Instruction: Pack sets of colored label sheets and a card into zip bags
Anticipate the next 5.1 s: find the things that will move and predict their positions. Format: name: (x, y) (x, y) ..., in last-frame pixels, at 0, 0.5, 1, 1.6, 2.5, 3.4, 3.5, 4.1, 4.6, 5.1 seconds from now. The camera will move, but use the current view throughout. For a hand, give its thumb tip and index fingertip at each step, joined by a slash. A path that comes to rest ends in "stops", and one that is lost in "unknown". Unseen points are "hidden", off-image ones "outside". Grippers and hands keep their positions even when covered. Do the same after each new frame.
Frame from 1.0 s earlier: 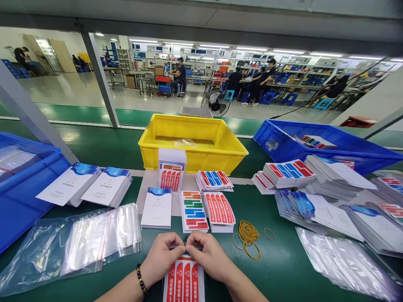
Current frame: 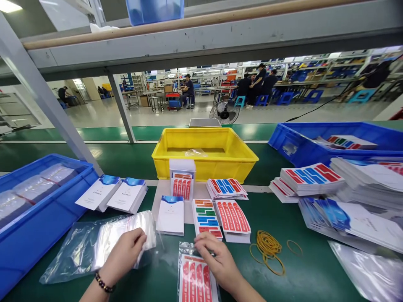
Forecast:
clear zip bag: (139, 238) (188, 258) (188, 259) (198, 266) (196, 272) (194, 266) (226, 273) stops
white and blue card: (171, 215) (171, 215) (171, 215) (171, 215) (171, 215) (173, 209) (180, 212) (198, 256) (198, 261) (213, 237)
multicolored label sheet: (207, 218) (207, 218) (207, 218) (207, 218) (207, 218) (207, 218) (207, 218) (207, 219) (203, 202) (198, 263)
left hand: (147, 234)/(143, 248) (198, 238)/(194, 252) (198, 242)/(192, 253) (195, 250)/(189, 259) (194, 270)/(198, 283) (189, 256)/(205, 278) (174, 228)/(199, 251) (190, 243)/(201, 245) (195, 256)/(205, 252) (195, 237)/(204, 247)
right hand: (199, 245)/(194, 250) (201, 248)/(191, 238) (196, 250)/(193, 253) (205, 240)/(204, 246) (198, 233)/(193, 239) (184, 221)/(178, 220) (194, 220)/(185, 218) (204, 205)/(197, 203) (206, 185)/(205, 189) (213, 217)/(210, 217)

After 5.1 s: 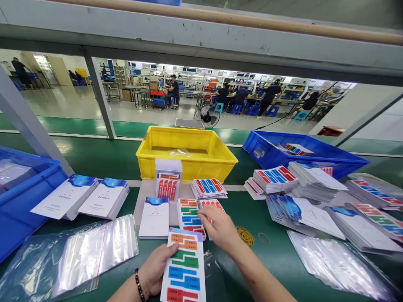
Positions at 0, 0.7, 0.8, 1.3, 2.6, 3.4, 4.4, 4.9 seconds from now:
clear zip bag: (213, 275) (213, 275) (213, 275) (213, 275) (213, 275) (188, 262) (183, 288) (183, 285)
white and blue card: (199, 238) (184, 229) (184, 228) (176, 224) (191, 254) (189, 259) hidden hidden
multicolored label sheet: (184, 268) (184, 264) (185, 264) (178, 256) (193, 254) (190, 260) hidden hidden
red label sheet: (212, 206) (214, 211) (214, 211) (176, 254) (189, 249) (187, 256) (183, 291) (183, 291)
left hand: (182, 241)/(190, 250) (184, 239)/(187, 245) (182, 238)/(187, 246) (174, 232)/(186, 238) (190, 265)/(193, 265) (185, 251)/(185, 259) (186, 252)/(181, 260) (165, 237)/(169, 236)
right hand: (199, 218)/(196, 219) (220, 224)/(213, 220) (223, 222)/(213, 218) (182, 277)/(176, 275) (204, 232)/(205, 228) (196, 239)/(193, 234) (186, 252)/(190, 259) (186, 259)/(180, 246)

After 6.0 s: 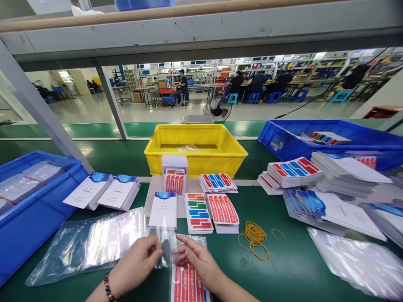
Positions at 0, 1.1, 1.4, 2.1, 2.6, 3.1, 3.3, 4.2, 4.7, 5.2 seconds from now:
clear zip bag: (162, 245) (181, 252) (186, 262) (187, 272) (217, 267) stops
white and blue card: (163, 208) (163, 208) (163, 208) (160, 209) (175, 223) (185, 251) (186, 251) (179, 224) (177, 247) (184, 249)
multicolored label sheet: (198, 212) (198, 212) (198, 212) (198, 212) (198, 212) (196, 209) (198, 211) (192, 254) (192, 253) (186, 247)
red label sheet: (222, 209) (222, 209) (222, 209) (222, 209) (222, 209) (222, 209) (222, 209) (222, 209) (219, 206) (193, 225)
left hand: (160, 248)/(156, 258) (186, 241)/(179, 251) (182, 233)/(185, 237) (187, 269)/(185, 278) (166, 216)/(187, 232) (184, 247)/(194, 250) (184, 248)/(195, 251) (188, 235)/(195, 242) (189, 232)/(193, 241) (181, 223)/(191, 231)
right hand: (183, 249)/(175, 237) (193, 240)/(193, 238) (193, 244)/(188, 249) (168, 228)/(160, 214) (191, 230)/(181, 229) (193, 196)/(189, 195) (193, 197)/(189, 196) (212, 212)/(208, 211) (217, 219)/(218, 217) (209, 237)/(197, 228)

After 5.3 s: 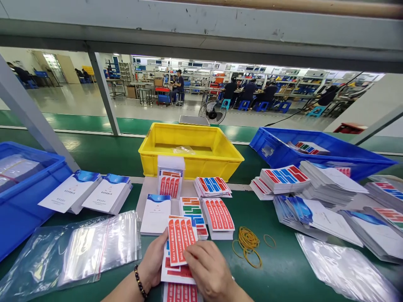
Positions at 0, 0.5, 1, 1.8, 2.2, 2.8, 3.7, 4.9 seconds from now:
clear zip bag: (184, 291) (184, 291) (187, 276) (187, 283) (183, 280) (180, 285) stops
white and blue card: (175, 264) (188, 261) (200, 224) hidden hidden hidden hidden hidden
multicolored label sheet: (178, 256) (185, 256) (202, 222) hidden hidden hidden hidden hidden
red label sheet: (181, 241) (184, 252) (202, 220) (186, 291) (181, 288) stops
clear zip bag: hidden hidden hidden hidden hidden (104, 245) (106, 245) (170, 263)
left hand: (172, 226)/(186, 235) (184, 242)/(191, 249) (190, 267)/(193, 280) (186, 247)/(184, 254) (184, 244)/(177, 250) (183, 251)/(181, 256) (118, 247)/(116, 253) (185, 246)/(177, 263)
right hand: (194, 260)/(181, 253) (202, 235)/(200, 222) (218, 216)/(217, 213) (192, 253)/(193, 263) (191, 253)/(188, 244) (184, 249)/(189, 257) (191, 243)/(189, 244) (185, 250)/(185, 266)

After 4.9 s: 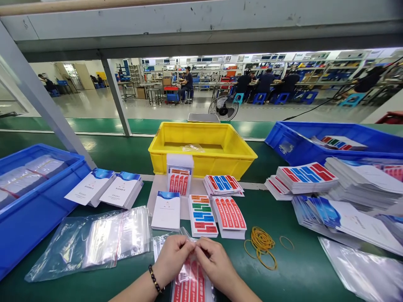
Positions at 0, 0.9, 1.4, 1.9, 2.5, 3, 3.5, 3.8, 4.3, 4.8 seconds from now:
clear zip bag: (179, 256) (190, 267) (188, 278) (219, 276) stops
white and blue card: (167, 210) (167, 210) (165, 210) (180, 227) (194, 259) (195, 261) (195, 267) (183, 231) (179, 249) (178, 232)
multicolored label sheet: (203, 215) (203, 215) (203, 215) (203, 215) (201, 212) (202, 214) (214, 231) (196, 258) (194, 257) (190, 255)
left hand: (194, 242)/(187, 256) (187, 253)/(187, 257) (190, 281)/(192, 289) (170, 220)/(192, 232) (189, 257)/(202, 255) (192, 260)/(204, 260) (190, 236)/(203, 250) (191, 236)/(198, 246) (192, 237)/(196, 244) (187, 232)/(193, 241)
right hand: (194, 245)/(194, 260) (202, 255)/(209, 265) (170, 231)/(163, 217) (195, 233)/(186, 233) (197, 200)/(192, 196) (192, 198)/(193, 197) (209, 196)/(209, 195) (216, 215)/(212, 211) (225, 225)/(224, 216) (235, 225)/(223, 216)

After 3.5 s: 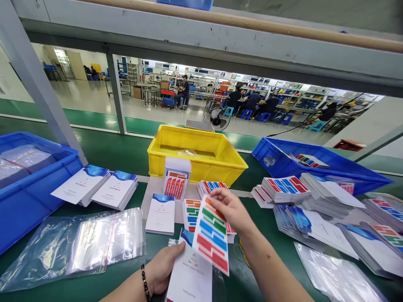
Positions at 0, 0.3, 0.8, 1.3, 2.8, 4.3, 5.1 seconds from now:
clear zip bag: (219, 284) (219, 284) (219, 284) (219, 284) hidden (188, 279) (187, 277)
white and blue card: (191, 270) (179, 234) (176, 252) (175, 235) (194, 267) (188, 283) (187, 280)
multicolored label sheet: (212, 234) (192, 261) (189, 261) (185, 259) (190, 267) (184, 287) (184, 283)
red label sheet: (221, 214) (221, 214) (220, 216) (223, 215) (195, 262) (188, 285) (188, 278)
left hand: (188, 239)/(199, 254) (189, 240)/(194, 249) (190, 240)/(193, 248) (183, 235)/(189, 245) (196, 255)/(198, 256) (189, 243)/(186, 248) (189, 240)/(183, 245)
right hand: (208, 200)/(208, 199) (212, 219)/(208, 215) (218, 229)/(217, 221) (230, 229)/(220, 220) (208, 241)/(212, 246) (195, 253)/(195, 259) (193, 243)/(194, 248)

